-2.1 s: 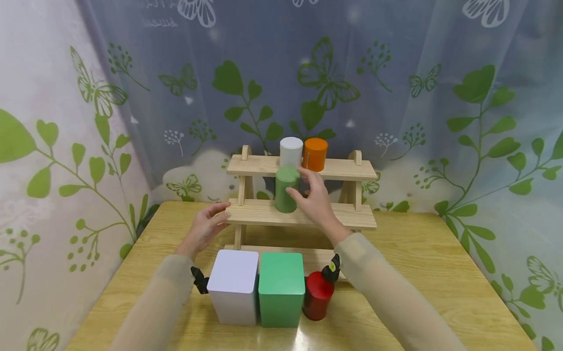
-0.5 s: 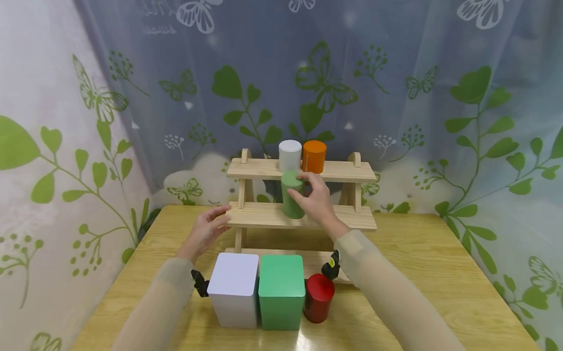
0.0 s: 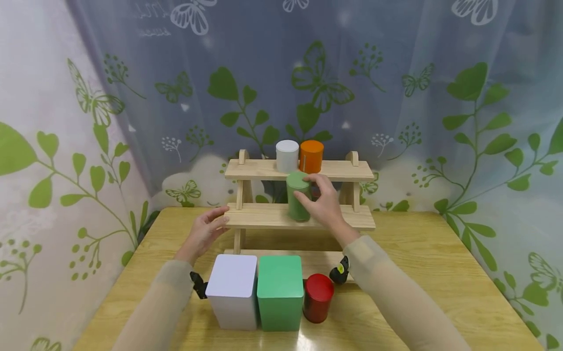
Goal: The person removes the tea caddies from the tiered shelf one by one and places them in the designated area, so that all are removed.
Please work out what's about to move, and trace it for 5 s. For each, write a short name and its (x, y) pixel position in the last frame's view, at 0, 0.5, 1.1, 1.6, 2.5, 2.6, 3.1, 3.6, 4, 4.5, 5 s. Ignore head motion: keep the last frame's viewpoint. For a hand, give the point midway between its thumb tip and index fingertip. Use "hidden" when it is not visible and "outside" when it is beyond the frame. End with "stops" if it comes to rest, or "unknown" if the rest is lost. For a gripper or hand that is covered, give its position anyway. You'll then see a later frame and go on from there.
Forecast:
light green cylindrical tea caddy: (299, 197) (305, 200) (316, 209) (324, 217) (345, 240) (347, 244) (355, 262) (356, 280) (352, 291) (347, 297) (347, 297)
right hand: (298, 186) (306, 192) (318, 203) (327, 214) (347, 235) (350, 238) (358, 255) (360, 272) (356, 282) (352, 290) (352, 291)

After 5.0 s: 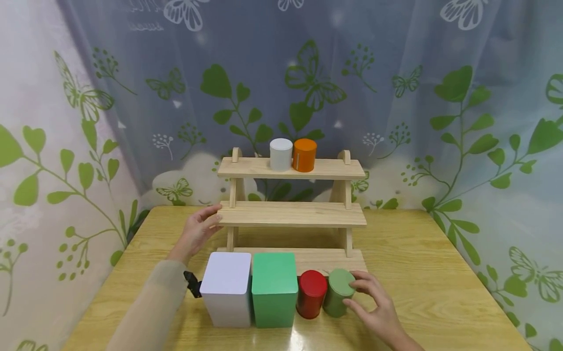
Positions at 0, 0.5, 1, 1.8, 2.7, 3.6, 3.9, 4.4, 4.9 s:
right hand: (344, 287) (348, 276) (352, 264) (346, 240) (339, 221) (330, 196) (328, 189) (321, 176) (315, 165)

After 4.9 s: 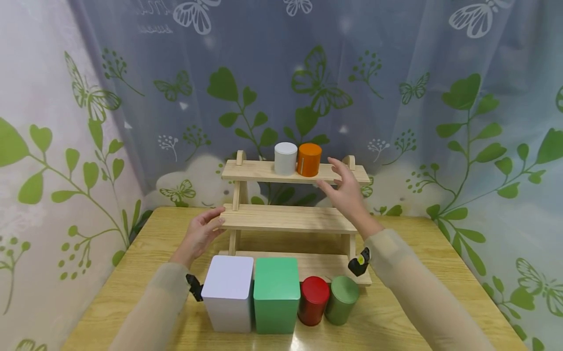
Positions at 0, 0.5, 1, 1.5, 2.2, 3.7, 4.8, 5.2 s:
orange cylindrical tea caddy: (309, 160) (309, 160) (309, 160) (309, 159) (309, 161) (314, 172) (318, 191) (323, 200)
right hand: (320, 170) (316, 163) (312, 154) (308, 154) (308, 156) (311, 168) (315, 187) (321, 197)

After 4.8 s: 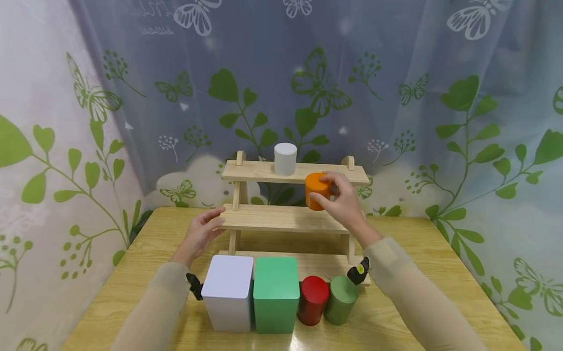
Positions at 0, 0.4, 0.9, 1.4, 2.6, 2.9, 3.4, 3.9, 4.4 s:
orange cylindrical tea caddy: (318, 191) (322, 200) (336, 213) (346, 223) (370, 250) (376, 258) (380, 278) (375, 293) (369, 302)
right hand: (315, 187) (320, 197) (334, 210) (345, 221) (369, 247) (374, 255) (378, 272) (373, 287) (366, 295)

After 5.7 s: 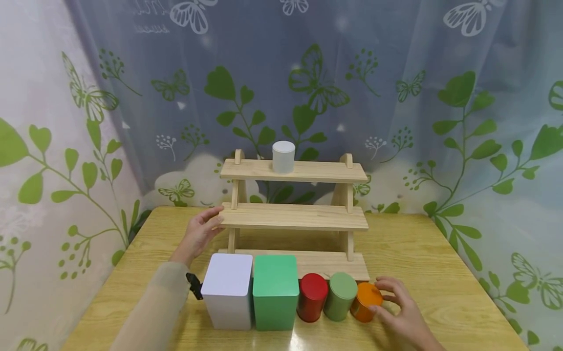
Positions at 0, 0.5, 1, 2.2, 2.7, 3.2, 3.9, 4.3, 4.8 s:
right hand: (368, 288) (373, 275) (372, 260) (346, 227) (333, 214) (322, 200) (309, 180) (302, 170) (294, 161)

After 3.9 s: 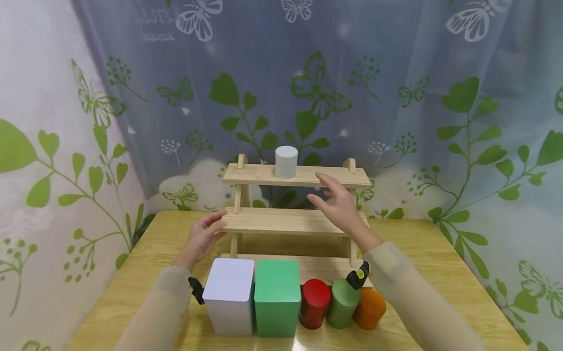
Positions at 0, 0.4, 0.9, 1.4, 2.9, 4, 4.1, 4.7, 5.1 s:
white cylindrical tea caddy: (286, 162) (286, 162) (286, 162) (286, 162) (285, 162) (282, 164) (281, 166) (282, 172) (283, 177)
right hand: (311, 184) (304, 174) (296, 165) (293, 157) (283, 157) (281, 161) (280, 163) (281, 170) (282, 175)

